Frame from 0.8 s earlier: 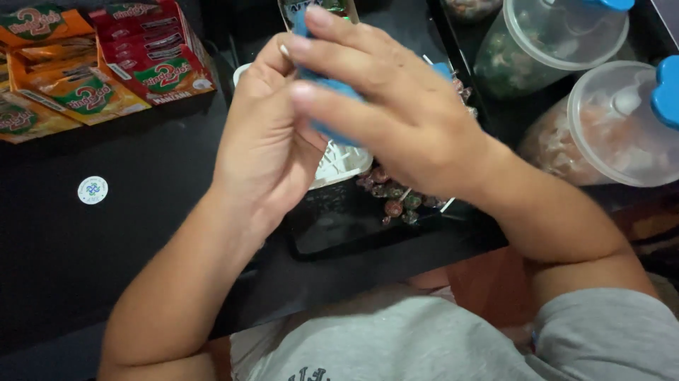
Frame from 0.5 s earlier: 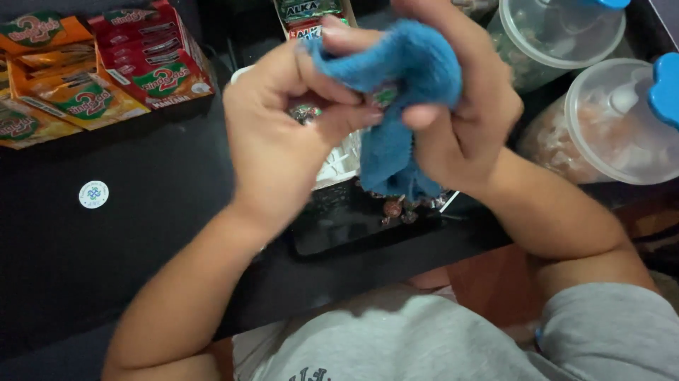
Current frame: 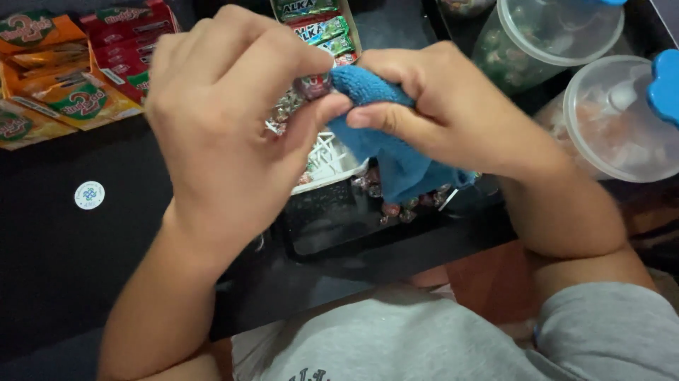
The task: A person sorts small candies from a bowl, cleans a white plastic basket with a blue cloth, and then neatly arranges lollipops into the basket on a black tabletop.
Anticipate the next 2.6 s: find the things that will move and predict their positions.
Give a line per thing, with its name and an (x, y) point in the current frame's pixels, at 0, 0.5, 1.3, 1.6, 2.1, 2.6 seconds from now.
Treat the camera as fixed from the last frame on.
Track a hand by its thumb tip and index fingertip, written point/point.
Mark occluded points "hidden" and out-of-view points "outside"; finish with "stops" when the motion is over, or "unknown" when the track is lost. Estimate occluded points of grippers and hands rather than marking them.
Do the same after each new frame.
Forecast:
blue cloth: (395, 143) (450, 146) (413, 135) (439, 113) (351, 59) (376, 126)
wrapped lollipop, green and red: (313, 86) (292, 142) hidden hidden hidden hidden
wrapped lollipop, reddish: hidden hidden hidden (390, 122) (354, 79) (326, 122)
left hand: (353, 82)/(319, 65) (288, 118)/(265, 118) (381, 119)/(380, 77) (336, 100)/(342, 108) (363, 98)/(335, 111) (375, 124)/(330, 112)
right hand: (345, 119)/(372, 115) (404, 119)/(431, 95) (391, 154)/(406, 125) (423, 56)/(431, 36) (369, 107)/(342, 19) (345, 114)/(389, 128)

